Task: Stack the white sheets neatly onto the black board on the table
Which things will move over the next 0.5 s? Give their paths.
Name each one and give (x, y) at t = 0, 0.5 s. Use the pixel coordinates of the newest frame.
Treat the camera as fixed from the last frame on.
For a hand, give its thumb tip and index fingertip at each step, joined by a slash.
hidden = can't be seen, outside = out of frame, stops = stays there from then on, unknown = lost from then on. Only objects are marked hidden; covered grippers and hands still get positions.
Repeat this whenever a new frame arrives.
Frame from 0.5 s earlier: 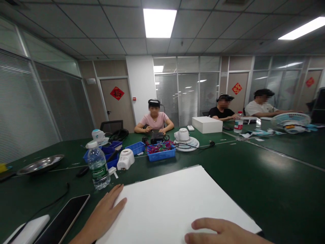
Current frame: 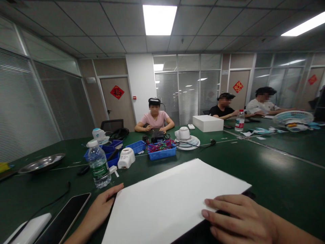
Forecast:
opaque white sheet: (170, 202) (170, 193)
left hand: (119, 194)/(123, 185) (128, 212)/(130, 192)
right hand: (221, 235)/(212, 230) (224, 200)/(212, 196)

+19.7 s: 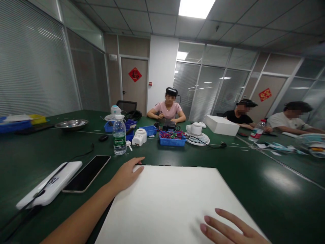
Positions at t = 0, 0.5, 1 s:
opaque white sheet: (175, 205) (173, 201) (172, 177)
left hand: (142, 166)/(144, 158) (135, 158)/(140, 159) (131, 168)/(135, 161)

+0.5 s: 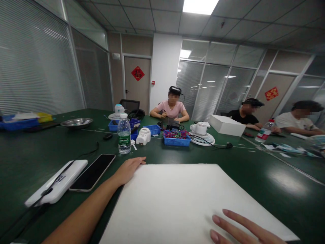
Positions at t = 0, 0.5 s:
opaque white sheet: (183, 203) (183, 178)
left hand: (142, 158)/(147, 158) (138, 167)/(142, 161)

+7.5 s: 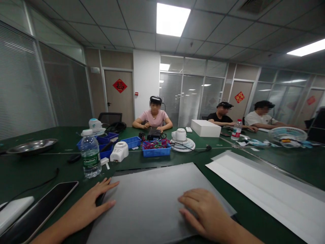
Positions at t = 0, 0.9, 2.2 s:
translucent frosted white sheet: (269, 183) (291, 193) (158, 200)
right hand: (184, 214)/(177, 202) (227, 175)/(236, 175) (171, 235)/(169, 205)

